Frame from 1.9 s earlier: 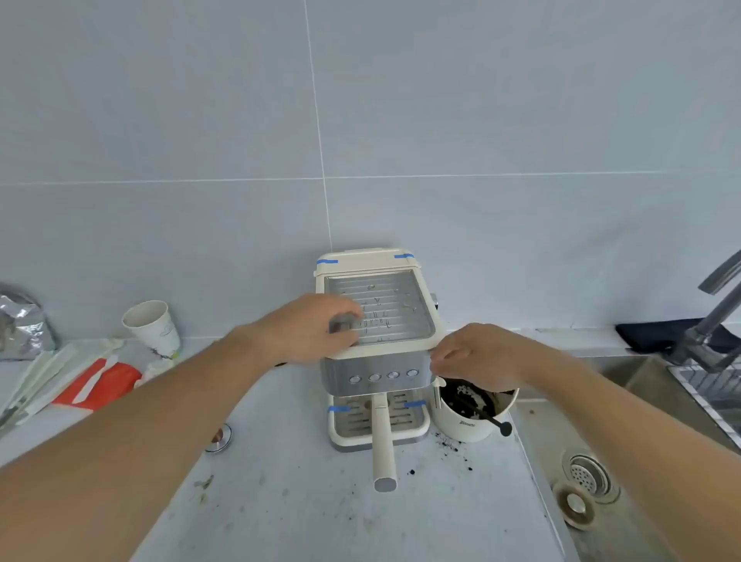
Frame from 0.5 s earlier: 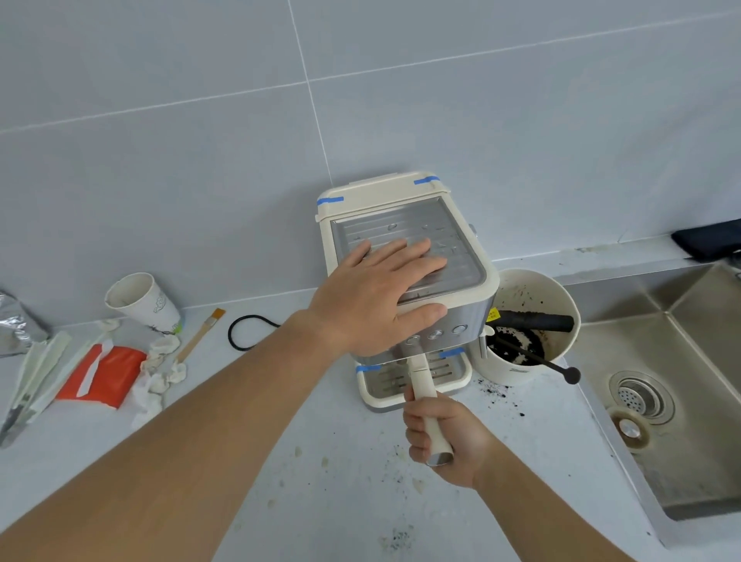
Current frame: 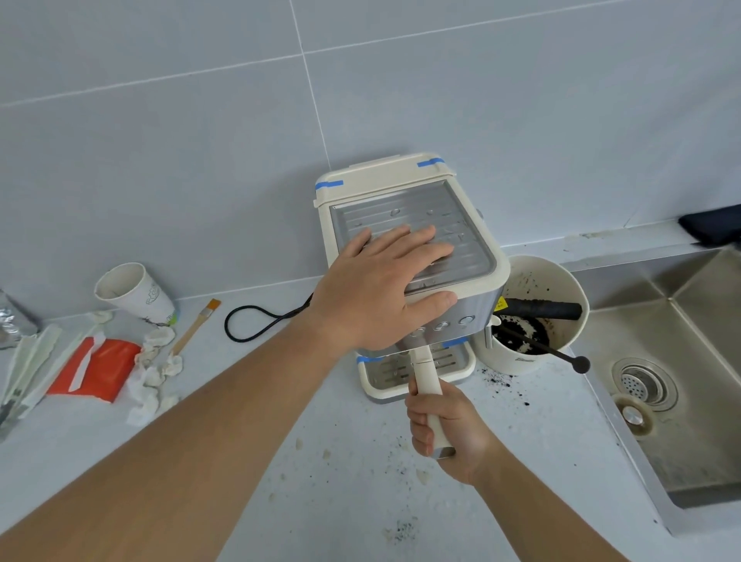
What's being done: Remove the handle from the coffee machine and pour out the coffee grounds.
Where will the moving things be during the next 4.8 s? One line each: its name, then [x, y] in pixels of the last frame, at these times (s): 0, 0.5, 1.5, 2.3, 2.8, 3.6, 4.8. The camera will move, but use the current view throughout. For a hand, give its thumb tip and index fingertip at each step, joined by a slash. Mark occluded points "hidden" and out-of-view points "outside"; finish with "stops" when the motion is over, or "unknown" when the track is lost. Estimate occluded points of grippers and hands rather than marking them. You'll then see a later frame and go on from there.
portafilter with cream handle: [425, 371] [422, 369] [368, 372] [387, 415] [461, 455] [637, 408] [653, 305]
left hand: [449, 289]/[449, 243] [450, 287]/[448, 241] [449, 287]/[445, 239] [450, 288]/[444, 240] [449, 287]/[439, 231] [459, 260]/[437, 226] [489, 242]/[448, 211]
right hand: [403, 409]/[412, 397] [403, 406]/[408, 397] [333, 379]/[345, 377] [342, 442]/[356, 434] [427, 510]/[435, 488] [637, 487]/[599, 452] [652, 326]/[618, 331]

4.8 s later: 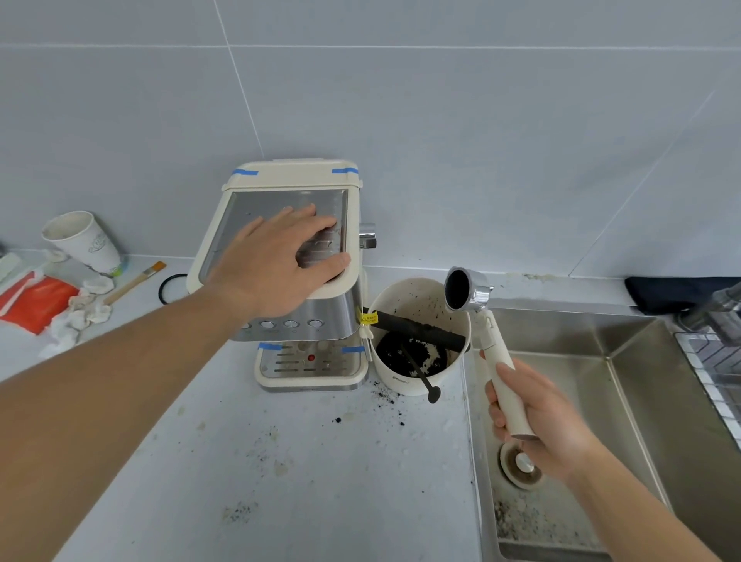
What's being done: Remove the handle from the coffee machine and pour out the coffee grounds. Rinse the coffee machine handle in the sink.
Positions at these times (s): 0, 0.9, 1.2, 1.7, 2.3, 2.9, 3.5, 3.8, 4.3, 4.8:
portafilter with cream handle: [496, 350] [468, 340] [468, 346] [463, 348] [462, 351] [485, 351] [473, 346] [503, 359] [607, 356] outside
left hand: [344, 255]/[333, 219] [345, 256]/[334, 218] [345, 255]/[334, 217] [345, 255]/[333, 217] [344, 255]/[331, 216] [341, 253]/[332, 220] [333, 253]/[332, 223] [334, 253]/[333, 230] [383, 261]/[374, 250] [619, 319]/[614, 323]
right hand: [493, 370]/[478, 370] [475, 371]/[468, 346] [474, 380]/[473, 347] [473, 381]/[473, 345] [472, 383]/[474, 344] [482, 365]/[479, 358] [474, 368]/[447, 357] [504, 388]/[471, 368] [629, 388]/[569, 376] outside/[705, 391]

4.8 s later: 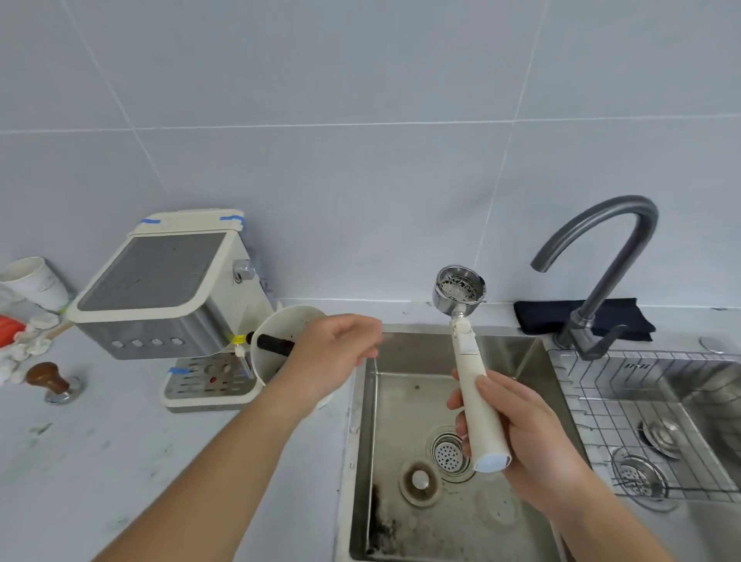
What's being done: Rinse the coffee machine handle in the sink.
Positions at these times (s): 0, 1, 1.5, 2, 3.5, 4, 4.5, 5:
portafilter with cream handle: [469, 362] [521, 378] [518, 365] [519, 358] [515, 348] [516, 348] [502, 351] [480, 334]
left hand: [382, 326]/[387, 331] [525, 359]/[530, 365] [522, 352]/[529, 348] [521, 346]/[530, 341] [517, 339]/[528, 330] [529, 332]/[528, 345] [519, 339]/[522, 344] [488, 326]/[507, 313]
right hand: [471, 382]/[448, 382] [531, 399]/[516, 378] [635, 328]/[636, 315] [615, 324]/[616, 330] [618, 336]/[619, 340] stops

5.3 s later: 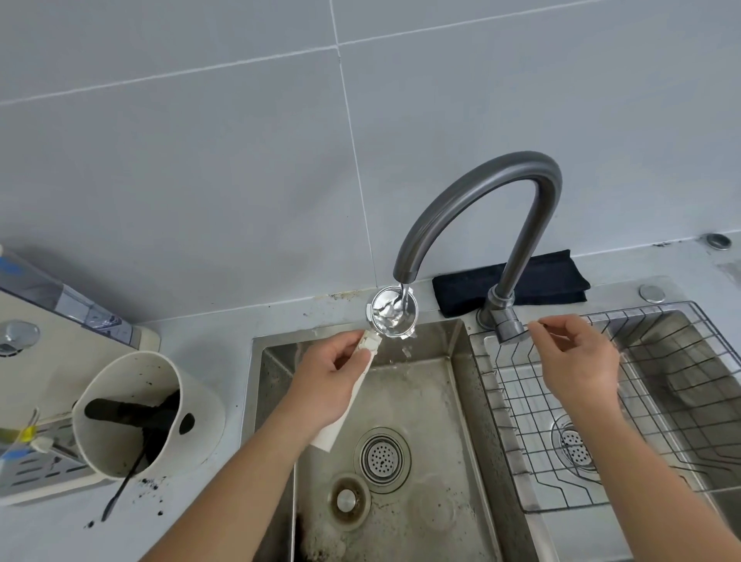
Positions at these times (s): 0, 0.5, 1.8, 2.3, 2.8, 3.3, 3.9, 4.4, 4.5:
portafilter with cream handle: [358, 365] [396, 362] [408, 311] [395, 354] [363, 365] [350, 357] [376, 350] [387, 357] [381, 366]
left hand: [368, 348]/[381, 334] [407, 346]/[419, 340] [418, 294]/[424, 309] [405, 333]/[420, 334] [377, 356]/[392, 341] [368, 365]/[377, 336] [397, 346]/[413, 323] [392, 342]/[409, 334] [386, 355]/[398, 345]

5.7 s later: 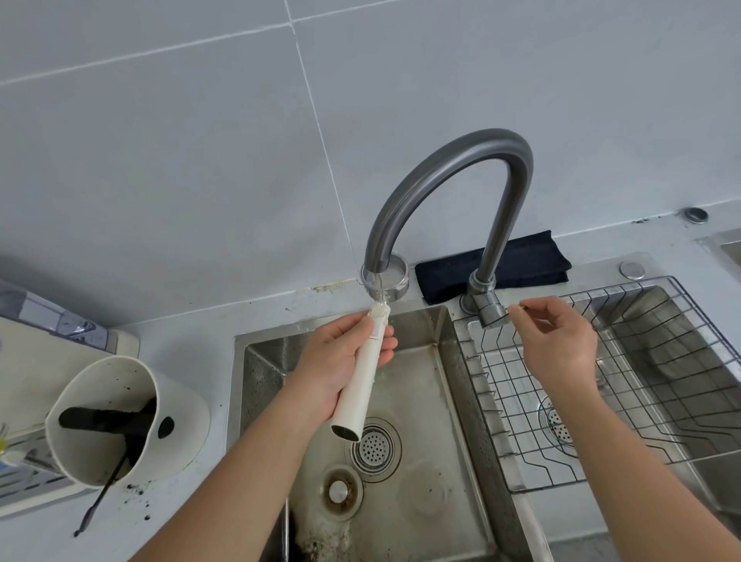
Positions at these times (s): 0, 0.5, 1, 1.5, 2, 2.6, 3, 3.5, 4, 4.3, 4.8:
portafilter with cream handle: [372, 342] [377, 310] [388, 290] [392, 301] [363, 348] [338, 363] [325, 369] [309, 392] [286, 418] [286, 432] [288, 460]
left hand: [374, 318]/[387, 321] [381, 291]/[395, 297] [398, 275]/[406, 285] [397, 284]/[404, 288] [372, 330]/[385, 327] [353, 363]/[359, 335] [341, 379]/[345, 346] [325, 405]/[330, 373] [304, 428]/[306, 395] [302, 444]/[303, 410] [303, 454]/[300, 422]
right hand: [511, 306]/[517, 309] [512, 306]/[518, 308] [511, 307]/[517, 307] [511, 307]/[517, 307] [512, 306]/[518, 308] [512, 305]/[518, 310] [512, 306]/[518, 309] [512, 299]/[520, 312] [508, 289]/[516, 300] [509, 288]/[516, 299] [522, 314]/[542, 295]

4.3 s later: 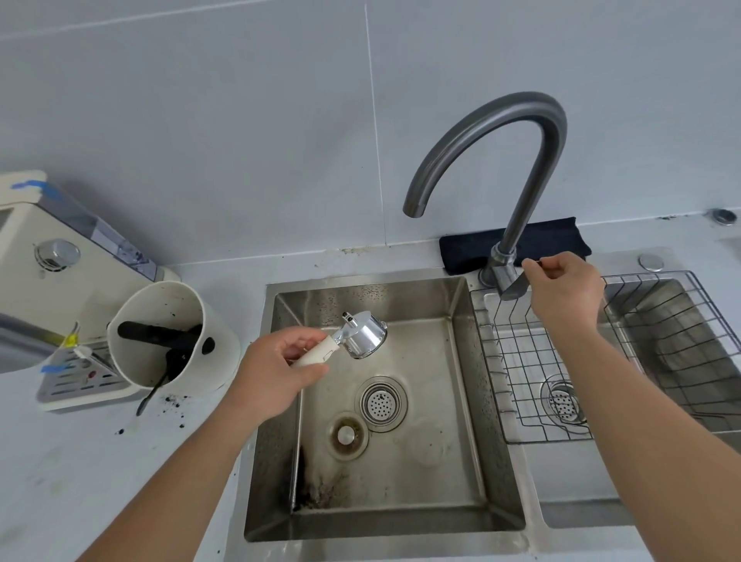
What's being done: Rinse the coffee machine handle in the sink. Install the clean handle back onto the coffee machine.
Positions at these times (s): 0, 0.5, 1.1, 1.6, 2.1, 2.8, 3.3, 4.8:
portafilter with cream handle: [315, 356] [316, 377] [314, 386] [304, 394] [213, 417] [33, 473] [10, 504] [2, 399]
left hand: [327, 369]/[332, 339] [329, 375]/[330, 347] [320, 369]/[325, 360] [306, 373]/[315, 361] [216, 391]/[225, 380] [24, 436]/[44, 419] outside outside
right hand: [529, 258]/[534, 268] [538, 280]/[559, 267] [419, 384]/[409, 387] [288, 460]/[296, 427] [189, 483]/[204, 455] outside/[43, 515] outside/[9, 528] outside

